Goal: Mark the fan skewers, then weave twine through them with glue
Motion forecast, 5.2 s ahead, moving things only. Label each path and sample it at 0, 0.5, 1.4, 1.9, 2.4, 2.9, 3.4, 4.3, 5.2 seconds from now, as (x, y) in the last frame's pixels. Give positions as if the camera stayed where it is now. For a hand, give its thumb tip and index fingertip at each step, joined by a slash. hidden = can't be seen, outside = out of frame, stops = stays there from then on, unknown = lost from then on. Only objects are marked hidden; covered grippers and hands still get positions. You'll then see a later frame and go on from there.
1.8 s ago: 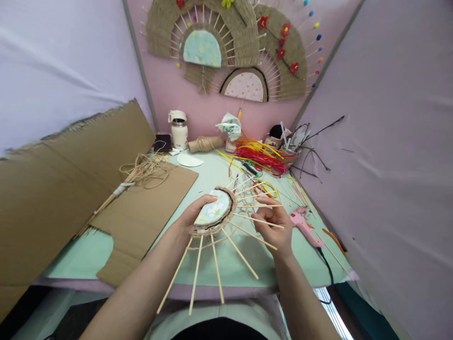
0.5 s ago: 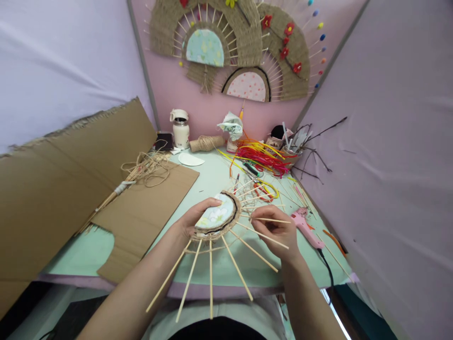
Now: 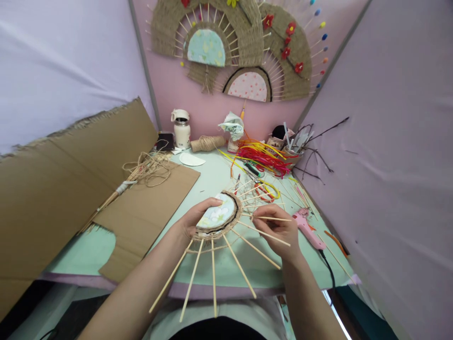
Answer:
half-round cardboard fan with skewers: (222, 219) (222, 218) (227, 212) (230, 209) (230, 207) (228, 208) stops
pink hot glue gun: (306, 227) (306, 227) (306, 227) (302, 223) (302, 221) (321, 213) (282, 213) (273, 210) (270, 211)
right hand: (253, 217)/(252, 217) (253, 216)/(253, 217) (271, 214)/(275, 207) (307, 220)/(308, 220) (301, 225)/(307, 222) (327, 220)/(302, 209) (291, 220)/(264, 201) (280, 216)/(263, 209) (278, 214)/(260, 208)

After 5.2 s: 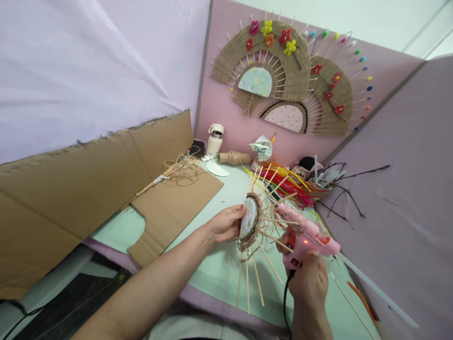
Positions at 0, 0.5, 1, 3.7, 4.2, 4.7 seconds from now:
half-round cardboard fan with skewers: (251, 221) (251, 221) (251, 221) (249, 235) stops
pink hot glue gun: (305, 237) (306, 237) (306, 238) hidden hidden (349, 269)
loose jute twine strand: (269, 221) (269, 221) (269, 221) (293, 229) (294, 230) (279, 228)
left hand: (251, 207)/(252, 212) (251, 207)/(253, 212) (251, 207)/(253, 212) (259, 223)/(256, 224) stops
right hand: (310, 243)/(288, 232) (311, 244)/(290, 227) (311, 246)/(291, 233) (330, 236)/(332, 231) (332, 241)/(337, 240) (289, 221)/(290, 221)

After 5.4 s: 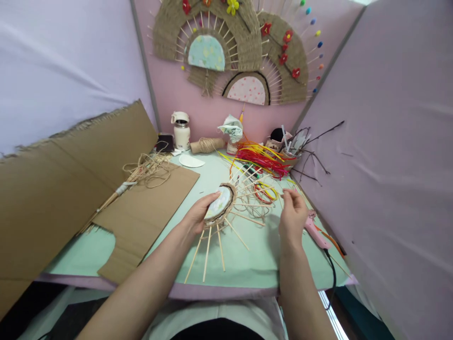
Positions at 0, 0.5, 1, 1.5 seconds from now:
right hand: (285, 192)/(283, 190) (252, 198)/(249, 199) stops

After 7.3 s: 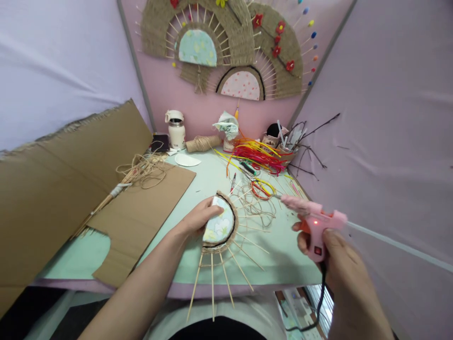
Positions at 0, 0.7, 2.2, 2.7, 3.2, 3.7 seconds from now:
pink hot glue gun: (316, 220) (279, 225) stops
right hand: (319, 228)/(297, 227) (281, 231)/(268, 234) (281, 228)/(269, 235) stops

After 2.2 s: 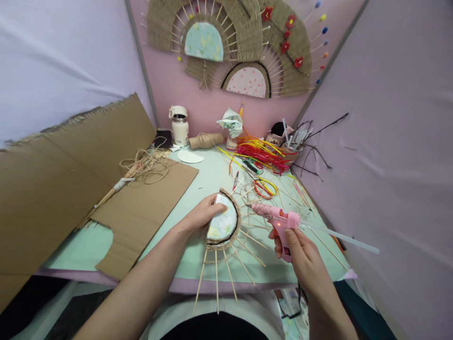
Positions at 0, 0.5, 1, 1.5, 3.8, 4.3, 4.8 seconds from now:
half-round cardboard fan with skewers: (225, 222) (225, 222) (226, 222) (226, 223) hidden hidden (216, 235)
pink hot glue gun: (280, 223) (280, 223) (280, 223) (280, 223) (304, 218) stops
right hand: (285, 228)/(272, 234) (285, 228)/(273, 235) (285, 228)/(274, 235) (285, 229)/(274, 236) (250, 208)/(249, 211) stops

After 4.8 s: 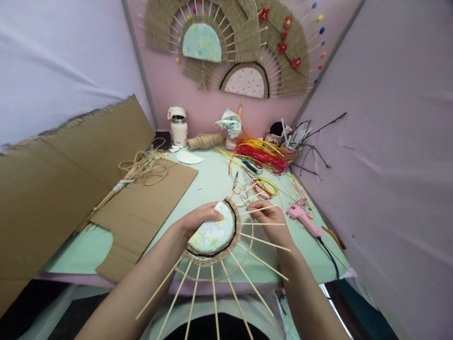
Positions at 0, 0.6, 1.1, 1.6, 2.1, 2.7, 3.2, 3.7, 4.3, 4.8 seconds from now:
half-round cardboard fan with skewers: (216, 236) (215, 231) (215, 231) (218, 230) (220, 230) (224, 209) (223, 208) (225, 205) (235, 210) (235, 210)
pink hot glue gun: (302, 217) (302, 217) (302, 217) (302, 217) (302, 217) (302, 217) (299, 213) (321, 209) (246, 198) (244, 199)
loose jute twine strand: (248, 202) (254, 200) (258, 198) (258, 198) (252, 201) (251, 194) (246, 198) stops
right hand: (248, 208)/(247, 211) (264, 197)/(262, 196) (271, 189)/(269, 189) (274, 186)/(274, 184) (246, 195)/(245, 198) (300, 198)/(299, 194) (297, 216)/(306, 213) (317, 210)/(310, 208) (269, 197)/(256, 198) (269, 193)/(258, 195)

